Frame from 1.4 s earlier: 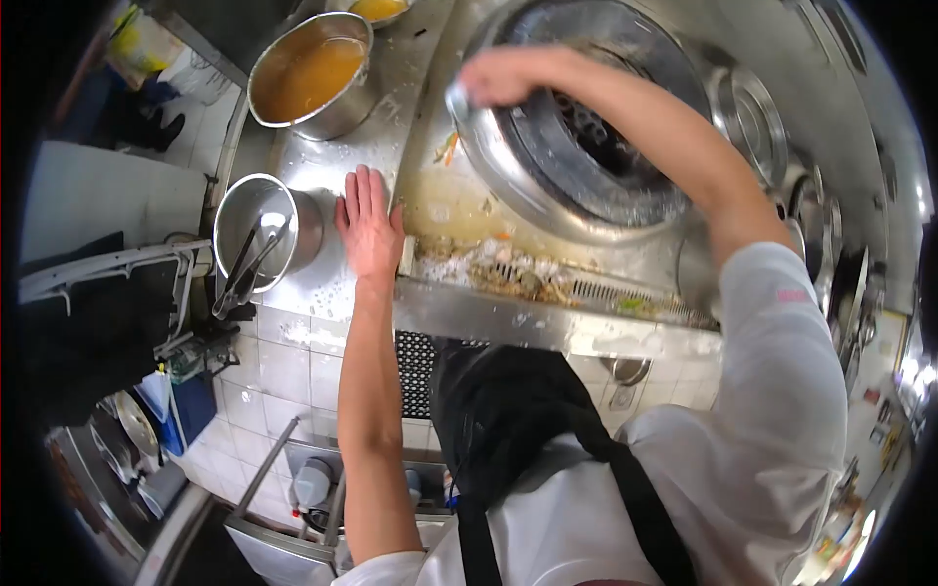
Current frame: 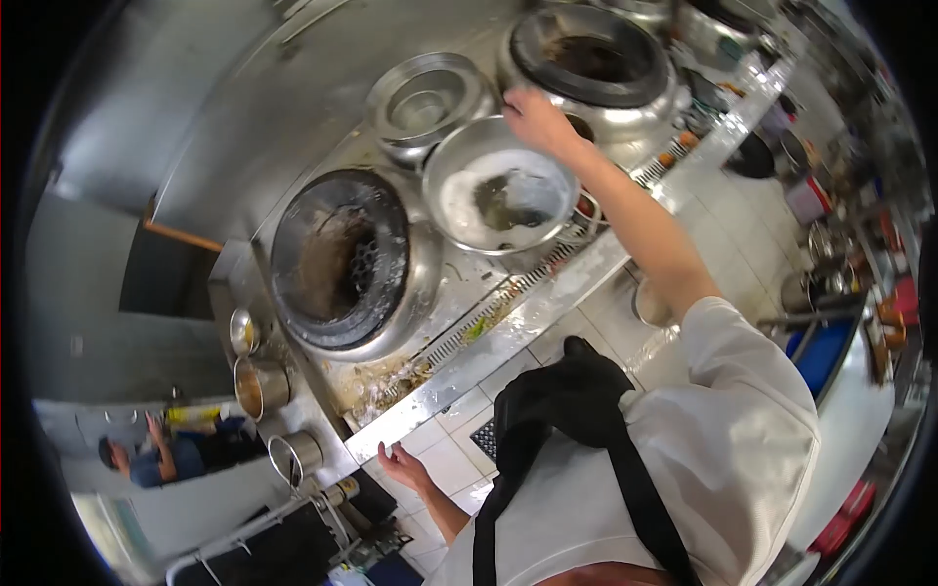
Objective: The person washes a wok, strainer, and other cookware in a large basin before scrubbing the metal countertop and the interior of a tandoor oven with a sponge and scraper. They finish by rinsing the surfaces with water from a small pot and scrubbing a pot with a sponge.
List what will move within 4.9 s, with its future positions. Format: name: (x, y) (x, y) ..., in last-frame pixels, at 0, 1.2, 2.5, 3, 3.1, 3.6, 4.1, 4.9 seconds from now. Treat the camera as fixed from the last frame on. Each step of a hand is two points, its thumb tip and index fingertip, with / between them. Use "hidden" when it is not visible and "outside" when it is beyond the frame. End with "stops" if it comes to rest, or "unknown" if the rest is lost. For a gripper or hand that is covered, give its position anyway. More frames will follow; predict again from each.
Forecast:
small steel pot with handle: (421, 111) (421, 111) (333, 101) (395, 81) (411, 90) (423, 101) (401, 110) (401, 328)

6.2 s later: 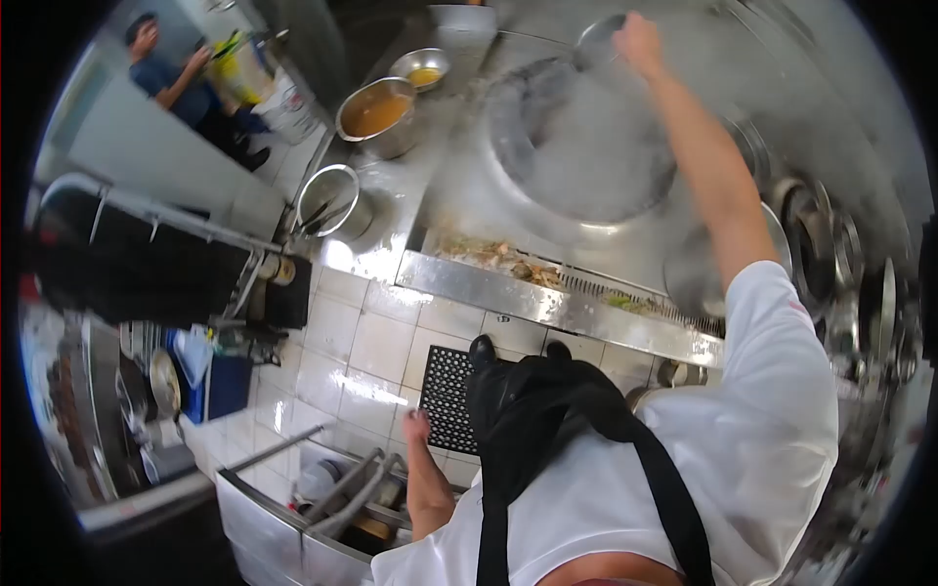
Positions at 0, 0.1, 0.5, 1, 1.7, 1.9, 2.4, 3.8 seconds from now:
small steel pot with handle: (602, 45) hidden hidden hidden (649, 56) (624, 45) (555, 68) (739, 130)
left hand: (424, 412)/(420, 405) (431, 422)/(429, 429) (443, 428)/(439, 424) (465, 457)/(461, 455) (370, 291)/(343, 283) (373, 381)/(355, 379) (375, 396)/(372, 394) (485, 277)/(480, 263)
right hand: (620, 30)/(626, 23) (679, 66)/(684, 63) (769, 130)/(772, 131) (736, 144)/(738, 143) (663, 32)/(661, 30) (638, 18)/(637, 17) (557, 34)/(558, 42) (764, 136)/(767, 140)

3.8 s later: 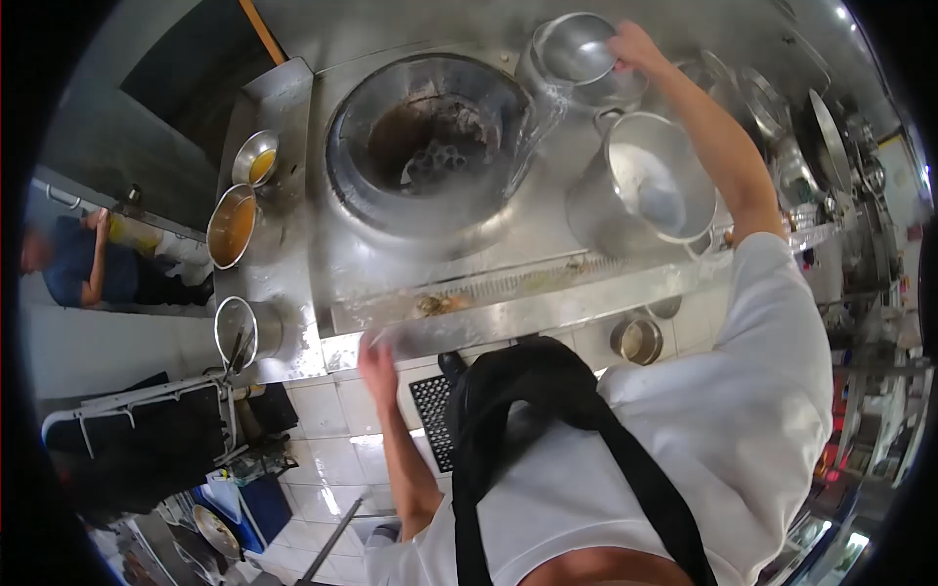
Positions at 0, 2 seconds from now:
small steel pot with handle: (577, 51) (618, 69)
left hand: (387, 340)/(378, 328) (407, 462)/(403, 458)
right hand: (608, 43)/(614, 45) (638, 56)/(638, 55)

